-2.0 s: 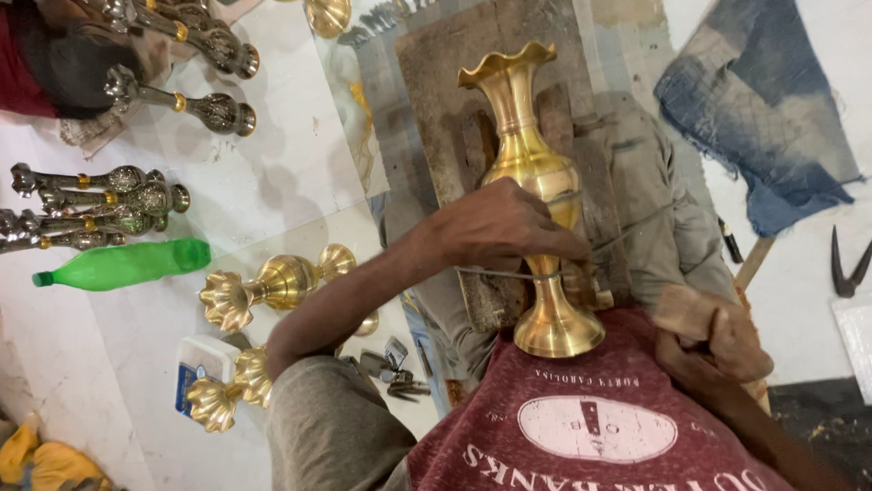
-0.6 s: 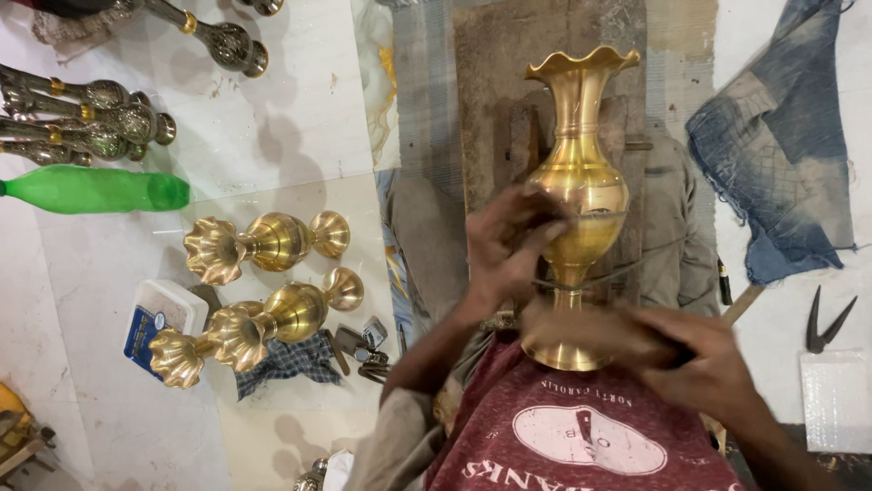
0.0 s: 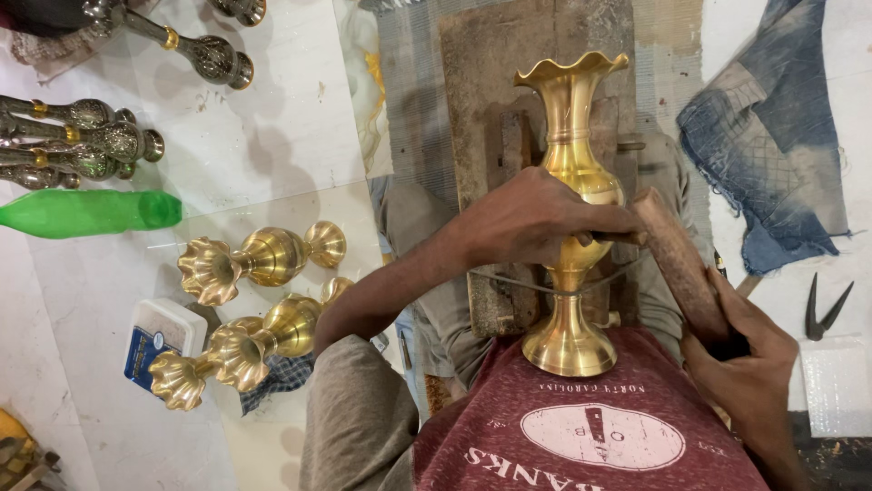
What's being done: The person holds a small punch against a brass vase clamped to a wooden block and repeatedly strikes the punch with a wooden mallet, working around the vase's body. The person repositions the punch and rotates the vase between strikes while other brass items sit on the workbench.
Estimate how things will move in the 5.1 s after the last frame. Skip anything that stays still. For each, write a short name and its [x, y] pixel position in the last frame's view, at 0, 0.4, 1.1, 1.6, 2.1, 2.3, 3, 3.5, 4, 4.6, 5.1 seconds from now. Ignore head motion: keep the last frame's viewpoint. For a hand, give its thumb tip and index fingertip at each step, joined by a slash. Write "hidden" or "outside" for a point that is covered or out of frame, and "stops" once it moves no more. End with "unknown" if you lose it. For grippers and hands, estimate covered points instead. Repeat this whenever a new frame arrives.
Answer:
wooden mallet stick: [692, 280] [710, 305] [804, 214] [663, 175] [609, 161] [615, 166] [738, 168] [728, 230] [723, 268] [697, 286] [685, 279]
small metal punch: [616, 236] [616, 251] [589, 226] [541, 224] [538, 225] [541, 225] [582, 213] [595, 220] [608, 227] [597, 215] [623, 234]
left hand: [590, 242]/[646, 222] [599, 236]/[642, 241] [580, 253]/[591, 209] [539, 232]/[552, 220] [541, 232]/[525, 208] [546, 232]/[542, 208] [566, 246]/[576, 198] [571, 248]/[596, 207] [590, 253]/[604, 218] [585, 240]/[604, 201] [591, 210]/[650, 219]
right hand: [683, 334]/[712, 268] [724, 333]/[756, 305] [780, 288]/[751, 247] [765, 185]/[657, 163] [712, 185]/[601, 135] [735, 192]/[594, 163] [799, 228]/[748, 164] [771, 271]/[738, 194] [748, 315]/[763, 251] [704, 340]/[732, 277] [676, 330]/[711, 275]

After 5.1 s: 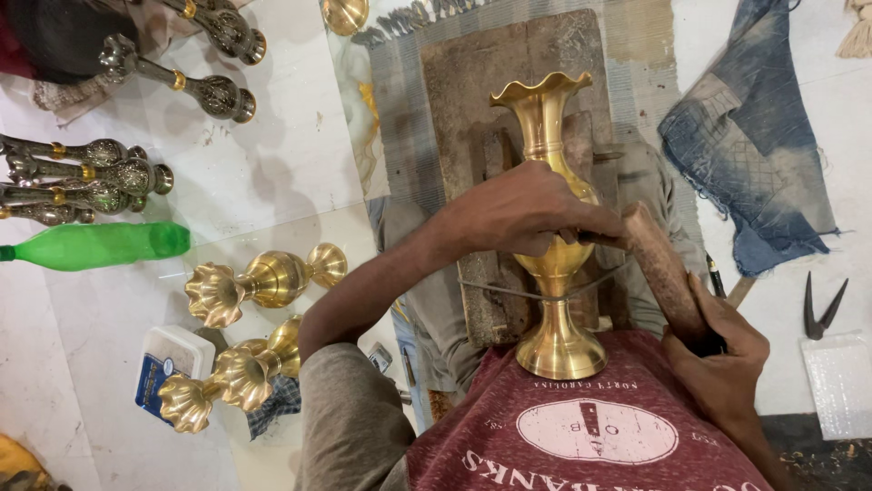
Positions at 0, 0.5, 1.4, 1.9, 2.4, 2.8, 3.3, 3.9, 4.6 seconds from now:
wooden mallet stick: [673, 282] [720, 316] [705, 168] [623, 165] [601, 160] [598, 151] [643, 175] [667, 186] [685, 250]
small metal punch: [605, 240] [604, 249] [557, 207] [522, 230] [520, 236] [520, 230] [545, 221] [561, 219] [578, 201]
left hand: [574, 219]/[628, 225] [583, 226]/[624, 235] [545, 230]/[552, 187] [528, 220]/[525, 201] [524, 222]/[517, 199] [532, 224]/[537, 206] [537, 230]/[551, 192] [548, 249]/[563, 199] [558, 214]/[590, 179]
right hand: [669, 332]/[697, 276] [678, 318]/[697, 305] [767, 223]/[707, 148] [732, 172]/[608, 144] [688, 168]/[577, 131] [677, 169]/[571, 113] [683, 193]/[615, 128] [690, 216]/[631, 157] [660, 291]/[688, 225]

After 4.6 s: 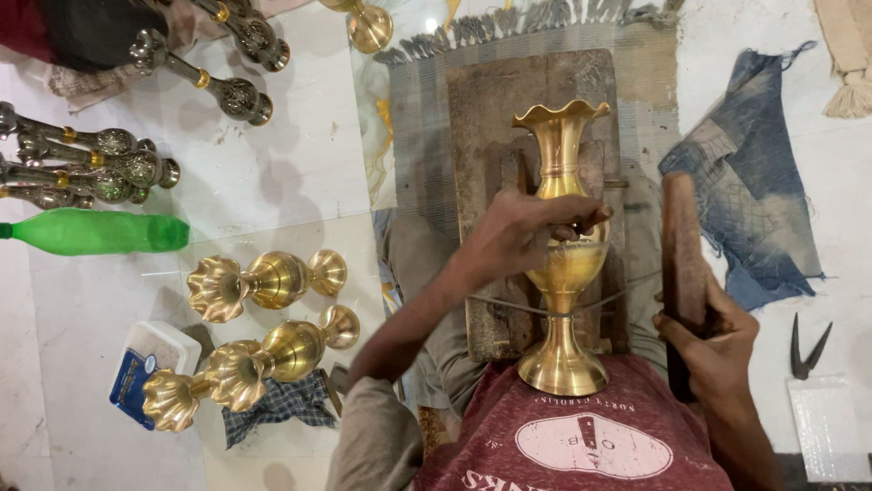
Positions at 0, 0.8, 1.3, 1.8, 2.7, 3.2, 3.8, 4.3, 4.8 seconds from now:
wooden mallet stick: [684, 280] [724, 317] [700, 238] [630, 137] [606, 161] [628, 159] [666, 213] [713, 283] [695, 325]
small metal punch: [589, 222] [603, 258] [587, 226] [542, 225] [526, 243] [535, 242] [559, 211] [595, 239] [610, 255]
left hand: [567, 234]/[601, 202] [580, 250]/[623, 249] [568, 253]/[588, 215] [532, 230]/[546, 205] [530, 235]/[533, 213] [544, 234]/[544, 215] [560, 227]/[568, 192] [567, 252]/[596, 224] [572, 251]/[626, 247]
right hand: [659, 318]/[688, 257] [695, 337]/[722, 314] [728, 294]/[727, 217] [716, 193]/[633, 123] [640, 196]/[541, 158] [625, 196]/[530, 173] [650, 253]/[667, 188] [727, 328]/[766, 268] [676, 360]/[718, 320]

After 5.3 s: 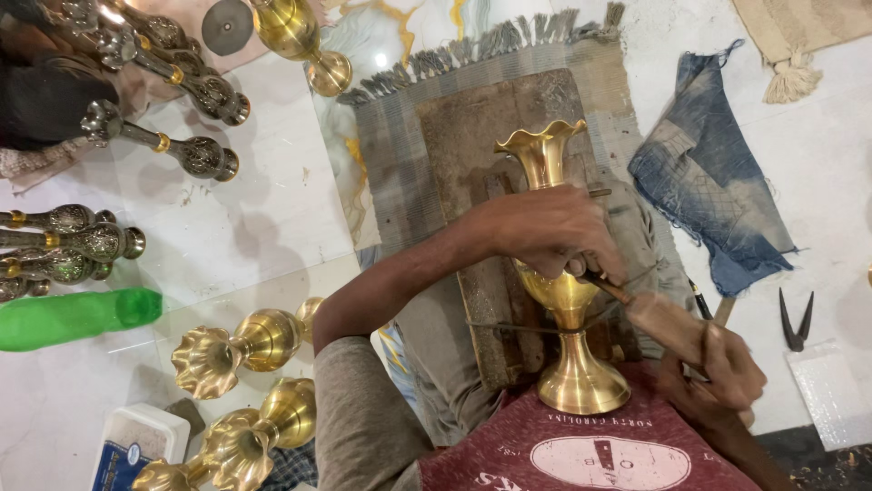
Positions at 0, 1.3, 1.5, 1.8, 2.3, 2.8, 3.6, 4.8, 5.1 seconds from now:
wooden mallet stick: [681, 334] [678, 278] [677, 243] [653, 159] [695, 299] [705, 288] [693, 293] [691, 302] [699, 307]
small metal punch: [606, 285] [569, 236] [552, 239] [526, 233] [559, 247] [633, 257] [628, 277] [626, 278] [621, 278]
left hand: [574, 255]/[617, 270] [535, 257]/[574, 220] [533, 251]/[567, 215] [522, 243]/[522, 216] [564, 254]/[557, 213] [601, 251]/[643, 244] [604, 261]/[631, 263] [599, 259]/[631, 267] [592, 265]/[620, 267]
right hand: [684, 344]/[712, 343] [682, 329]/[703, 267] [720, 289]/[702, 223] [725, 193]/[668, 133] [678, 323]/[687, 282] [662, 335]/[697, 290] [637, 329]/[660, 318] [665, 349]/[684, 321] [667, 344]/[688, 312]

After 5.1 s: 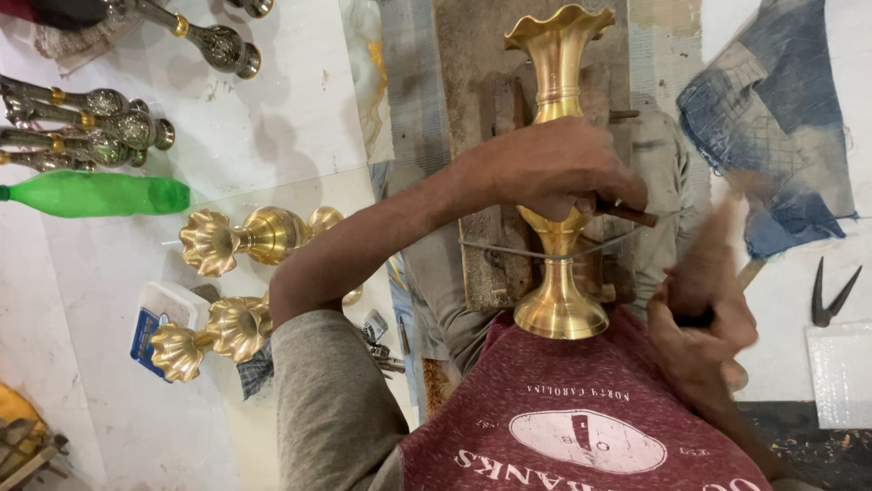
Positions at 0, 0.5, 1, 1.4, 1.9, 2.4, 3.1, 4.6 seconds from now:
wooden mallet stick: [708, 256] [726, 253] [690, 216] [641, 142] [576, 141] [579, 140] [605, 125] [721, 278]
small metal punch: [625, 213] [615, 208] [536, 191] [534, 185] [519, 205] [526, 203] [552, 185] [591, 209]
left hand: [597, 195]/[626, 201] [593, 204]/[632, 197] [534, 192]/[525, 169] [535, 189]/[540, 170] [530, 210]/[522, 184] [533, 209]/[523, 185] [540, 192]/[555, 175] [578, 230]/[608, 196]
right hand: [664, 291]/[695, 260] [681, 290]/[716, 240] [654, 280]/[691, 211] [718, 210]/[667, 118] [678, 165]/[557, 135] [627, 180]/[530, 127] [677, 162]/[584, 104] [698, 298]/[742, 288]

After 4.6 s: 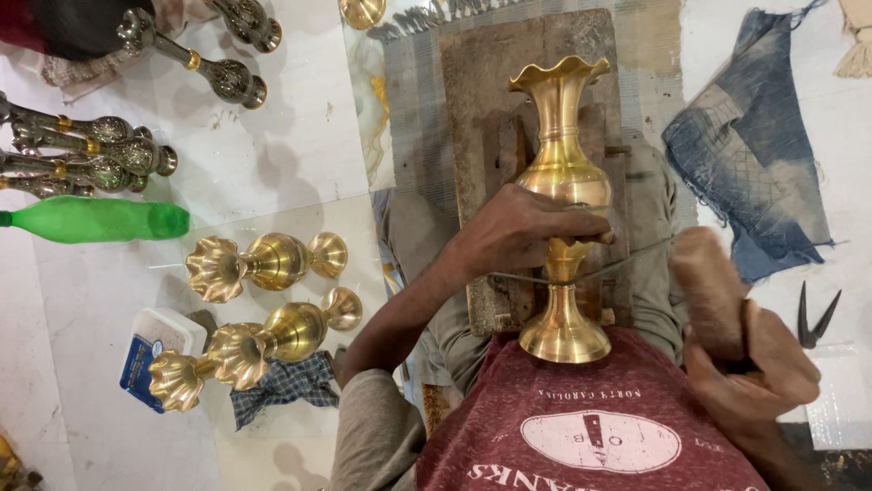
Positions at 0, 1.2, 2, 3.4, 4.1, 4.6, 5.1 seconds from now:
wooden mallet stick: [714, 303] [636, 190] [611, 187] [677, 219] [690, 261] [635, 199] [645, 197]
small metal punch: [591, 237] [530, 243] [532, 245] hidden [547, 213] [550, 217] hidden
left hand: [579, 257]/[607, 226] [534, 238]/[540, 218] [533, 239]/[532, 220] [552, 233]/[587, 201] [558, 224]/[556, 201] [534, 233]/[545, 206] [537, 235]/[541, 211]
right hand: [694, 322]/[734, 312] [706, 206]/[617, 168] [656, 225]/[542, 189] [720, 257]/[697, 188] [660, 309]/[702, 257] [678, 241]/[661, 181] [681, 240]/[596, 173]

